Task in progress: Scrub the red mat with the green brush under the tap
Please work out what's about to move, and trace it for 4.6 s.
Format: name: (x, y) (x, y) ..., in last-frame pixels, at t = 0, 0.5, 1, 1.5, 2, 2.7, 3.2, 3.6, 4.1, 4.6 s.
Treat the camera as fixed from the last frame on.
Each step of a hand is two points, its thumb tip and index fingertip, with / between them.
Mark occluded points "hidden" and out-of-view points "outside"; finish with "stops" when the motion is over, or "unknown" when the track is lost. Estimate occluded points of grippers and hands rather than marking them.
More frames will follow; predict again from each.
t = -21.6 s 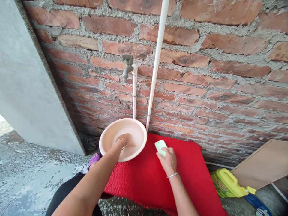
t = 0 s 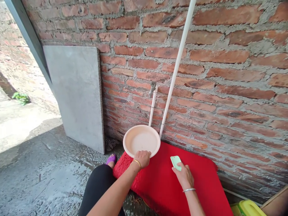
light green scrub brush: (176, 163) (169, 158) (168, 156) (166, 148) (179, 149) (210, 162) (161, 150) (190, 158) (167, 155) (192, 163)
right hand: (173, 166)/(174, 165) (167, 162)/(168, 160) (166, 160)/(168, 158) (164, 152)/(165, 150) (178, 152)/(180, 151) (208, 162)/(209, 162) (159, 155)/(160, 152) (188, 160)/(191, 159) (169, 159)/(171, 156) (190, 165)/(192, 163)

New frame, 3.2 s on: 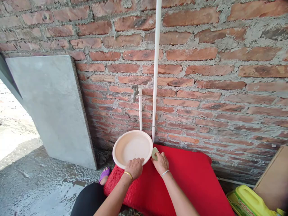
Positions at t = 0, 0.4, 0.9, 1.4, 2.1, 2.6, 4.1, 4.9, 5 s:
light green scrub brush: (155, 154) (185, 156) (162, 157) (187, 161) (159, 164) (198, 168) (162, 176) (163, 182) (156, 187)
right hand: (154, 158)/(155, 155) (183, 158)/(186, 157) (164, 161)/(166, 158) (186, 163)/(187, 161) (158, 171)/(158, 165) (195, 169)/(198, 169) (162, 184)/(160, 178) (162, 191)/(162, 184) (157, 197)/(156, 188)

